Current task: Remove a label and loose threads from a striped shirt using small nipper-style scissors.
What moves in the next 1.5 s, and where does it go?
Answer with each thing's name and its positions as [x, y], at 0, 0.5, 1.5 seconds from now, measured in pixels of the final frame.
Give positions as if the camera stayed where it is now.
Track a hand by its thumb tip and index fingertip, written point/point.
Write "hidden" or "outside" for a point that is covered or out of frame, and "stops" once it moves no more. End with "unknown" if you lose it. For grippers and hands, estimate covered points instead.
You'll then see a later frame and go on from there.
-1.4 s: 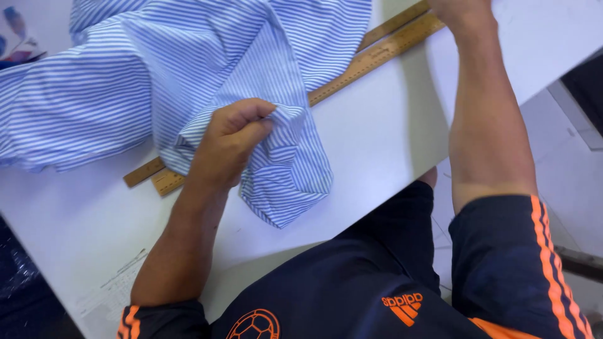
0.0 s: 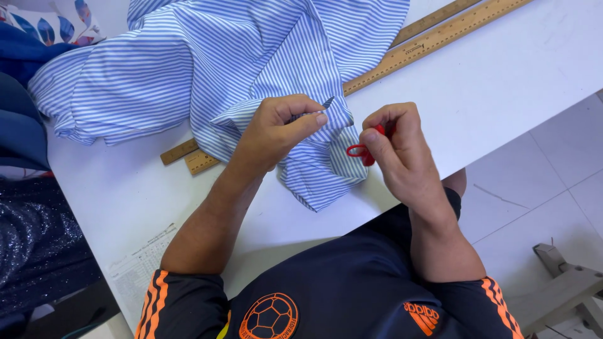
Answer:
red thread nipper scissors: [369, 144] [354, 141] [351, 139]
right hand: [369, 131]/[374, 124] [353, 141]/[352, 127] [335, 141]/[339, 119]

